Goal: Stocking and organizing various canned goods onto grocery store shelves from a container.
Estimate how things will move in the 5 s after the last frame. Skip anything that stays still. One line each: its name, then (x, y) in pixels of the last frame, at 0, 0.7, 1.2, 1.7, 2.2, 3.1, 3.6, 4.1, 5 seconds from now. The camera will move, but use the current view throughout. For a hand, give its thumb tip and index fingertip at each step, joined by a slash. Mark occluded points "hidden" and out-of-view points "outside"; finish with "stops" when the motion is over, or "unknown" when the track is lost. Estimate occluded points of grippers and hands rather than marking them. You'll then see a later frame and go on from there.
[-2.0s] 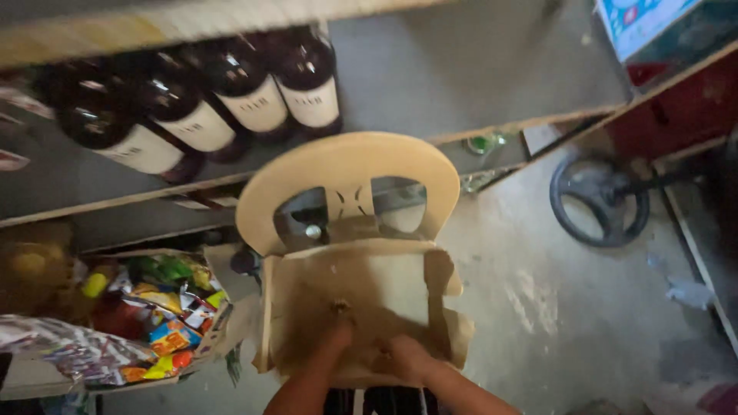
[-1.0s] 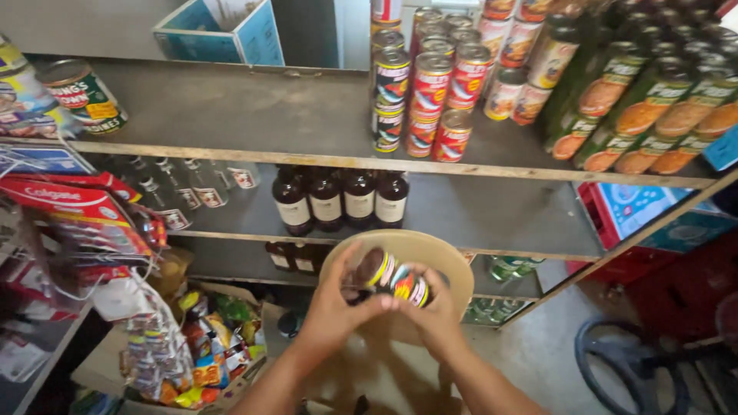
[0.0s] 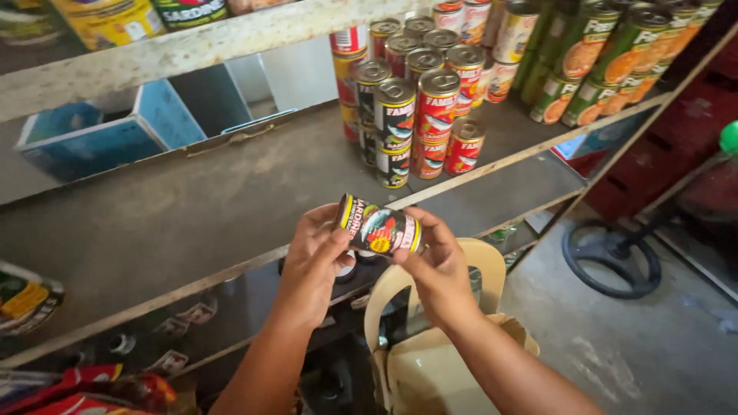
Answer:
black and yellow Family sardine can: (379, 227) (440, 225) (353, 160) (349, 163) (354, 175) stops
stack of two yellow-green Mega cans: (113, 21) (113, 21) (113, 21) (113, 21) (113, 21) outside outside outside outside
left hand: (341, 231)/(340, 209) (477, 261)/(431, 221) (389, 182)/(343, 146) (378, 184)/(340, 151) (360, 188)/(317, 140) outside outside outside outside
right hand: (399, 252)/(408, 211) (466, 238)/(463, 180) (429, 222)/(433, 183) (422, 241)/(420, 210) (419, 248)/(414, 215) outside outside outside (27, 54)/outside

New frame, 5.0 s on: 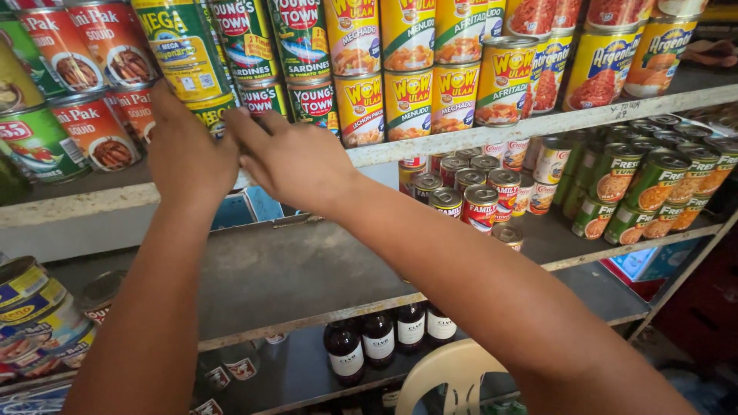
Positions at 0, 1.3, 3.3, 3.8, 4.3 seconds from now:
stack of two yellow-green Mega cans: (194, 86) (166, 82) (371, 56) stops
yellow Wow Ulam Afritada can: (505, 82) (505, 82) (505, 82) (518, 69) (553, 131)
left hand: (237, 116)/(163, 81) (207, 95)/(134, 81) unknown
right hand: (244, 161)/(230, 111) (270, 156)/(261, 125) (624, 46)/outside (553, 51)/(604, 18) (649, 101)/(660, 89)

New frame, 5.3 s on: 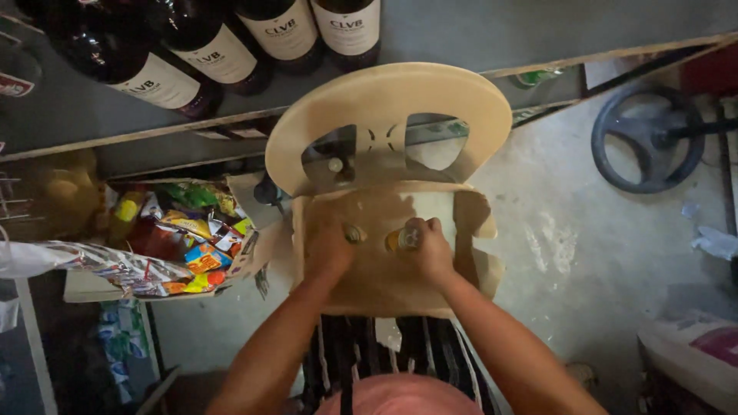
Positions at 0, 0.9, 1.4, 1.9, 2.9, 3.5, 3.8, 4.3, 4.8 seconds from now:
yellow Wow Ulam Afritada can: (404, 239) (376, 209) hidden hidden hidden hidden hidden hidden hidden
yellow and purple Wow Ulam can: (352, 234) (360, 211) hidden hidden hidden hidden hidden hidden hidden
left hand: (356, 237)/(342, 214) (356, 212)/(356, 206) (359, 232)/(360, 217) (366, 193)/(368, 159) unknown
right hand: (399, 250)/(410, 222) (373, 217)/(375, 191) (364, 232)/(363, 206) unknown

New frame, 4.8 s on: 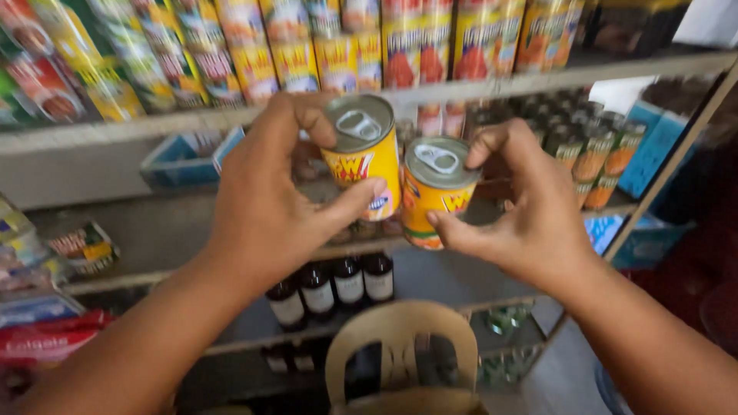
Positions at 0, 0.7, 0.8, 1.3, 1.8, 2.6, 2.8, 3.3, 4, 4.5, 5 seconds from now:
yellow Wow Ulam can: (363, 158) (385, 403) (383, 414) outside outside hidden hidden hidden hidden hidden hidden
yellow Wow Ulam Afritada can: (436, 193) (413, 411) outside outside outside hidden hidden hidden hidden hidden hidden
yellow Wow Ulam Menudo can: outside outside outside outside outside outside outside outside (253, 4) (264, 12) outside
left hand: (369, 185)/(321, 141) (392, 414)/(380, 374) outside/(381, 390) outside outside outside (378, 389)/(379, 382) (336, 219)/(334, 209) outside outside outside
right hand: (438, 215)/(476, 162) outside/(408, 373) outside/(407, 392) outside outside outside (386, 394)/(385, 388) (345, 220)/(349, 213) outside outside outside

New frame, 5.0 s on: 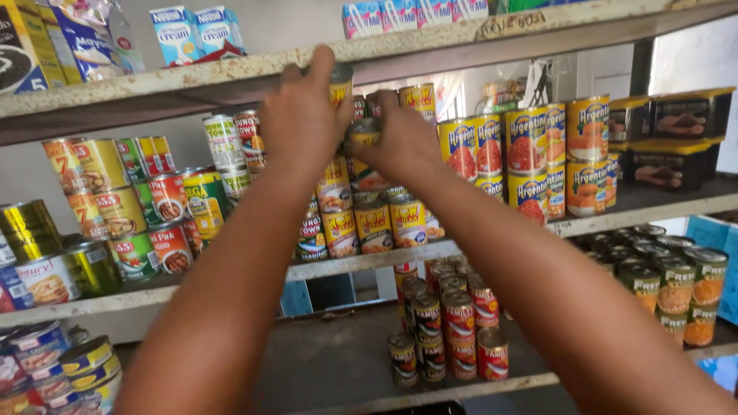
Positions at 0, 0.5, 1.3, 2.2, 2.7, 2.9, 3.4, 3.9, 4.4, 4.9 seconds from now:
yellow Wow Ulam can: (337, 92) (388, 181) outside outside outside outside hidden hidden hidden hidden
yellow Wow Ulam Menudo can: (367, 158) (441, 207) outside outside outside outside outside hidden hidden hidden
left hand: (349, 98)/(323, 63) (390, 181)/(354, 156) outside outside outside outside outside outside (451, 408)/(457, 372) (370, 199)/(380, 171)
right hand: (352, 149)/(378, 100) (424, 211)/(442, 143) outside outside outside outside outside outside outside (377, 208)/(372, 200)

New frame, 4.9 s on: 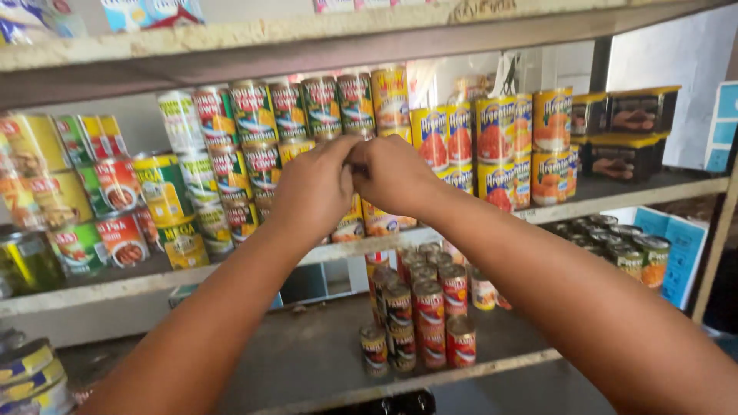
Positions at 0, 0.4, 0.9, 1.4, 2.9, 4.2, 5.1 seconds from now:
yellow Wow Ulam Mechado can: (296, 156) (303, 166) (306, 167) (309, 161) outside outside outside
yellow Wow Ulam Menudo can: (348, 221) (348, 221) (347, 214) (351, 203) outside outside outside
left hand: (348, 167)/(358, 140) (310, 162)/(308, 139) (322, 164)/(301, 134) (325, 162)/(301, 126) outside outside outside
right hand: (355, 177)/(350, 170) (326, 180)/(328, 167) (330, 208)/(347, 188) (331, 190)/(346, 167) outside outside outside

